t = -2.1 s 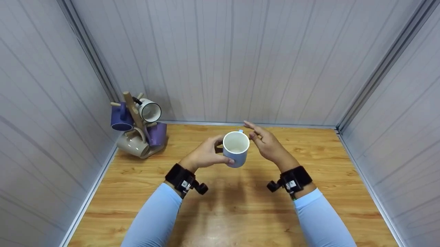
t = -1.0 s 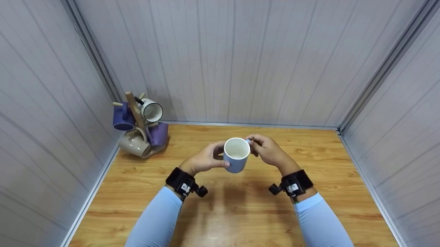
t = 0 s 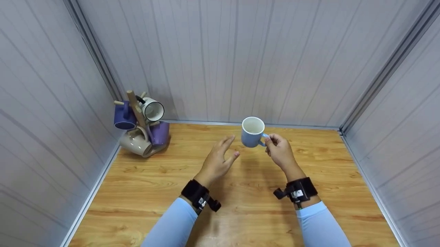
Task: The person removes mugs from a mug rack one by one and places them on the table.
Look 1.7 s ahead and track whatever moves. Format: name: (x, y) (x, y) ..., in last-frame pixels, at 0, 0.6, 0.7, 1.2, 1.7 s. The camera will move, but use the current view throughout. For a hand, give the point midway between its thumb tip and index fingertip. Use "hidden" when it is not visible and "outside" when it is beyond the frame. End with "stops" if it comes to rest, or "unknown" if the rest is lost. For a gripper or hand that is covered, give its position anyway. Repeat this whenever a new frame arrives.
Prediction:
light blue mug: (252, 132) (289, 135) (295, 137) (312, 144) (318, 146)
left hand: (235, 143) (250, 162) (253, 165) (261, 175) (267, 182)
right hand: (263, 139) (294, 141) (300, 143) (316, 151) (324, 152)

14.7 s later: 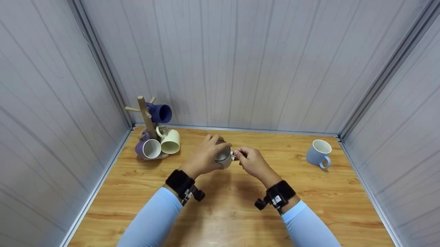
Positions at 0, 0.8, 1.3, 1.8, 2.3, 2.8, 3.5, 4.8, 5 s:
white mug with black rim and handle: (224, 157) (237, 145) (267, 141) (289, 146) (293, 148) stops
left hand: (226, 155) (226, 150) (243, 165) (252, 173) (256, 178) (259, 182) (246, 176) (193, 139) (181, 130)
right hand: (233, 154) (248, 148) (274, 147) (293, 152) (298, 154) (298, 156) (303, 147) (243, 138) (234, 141)

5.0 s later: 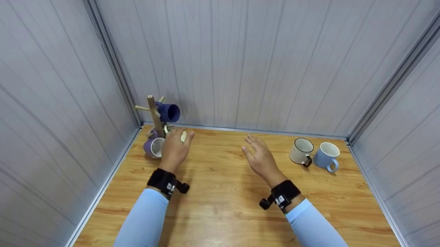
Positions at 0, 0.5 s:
wooden mug rack: (157, 123) (154, 109)
left hand: (188, 130) (166, 114)
right hand: (241, 141) (226, 146)

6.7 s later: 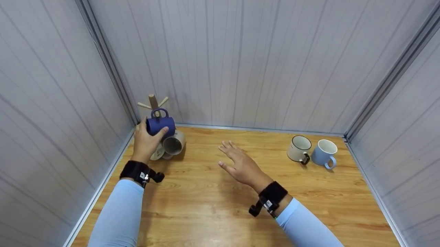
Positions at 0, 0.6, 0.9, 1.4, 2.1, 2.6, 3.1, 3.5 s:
dark blue mug: (161, 126) (161, 126) (158, 125) (161, 130) (207, 143) (224, 158) stops
left hand: (153, 119) (152, 121) (149, 119) (158, 124) (209, 142) (226, 157) (229, 160) (227, 156)

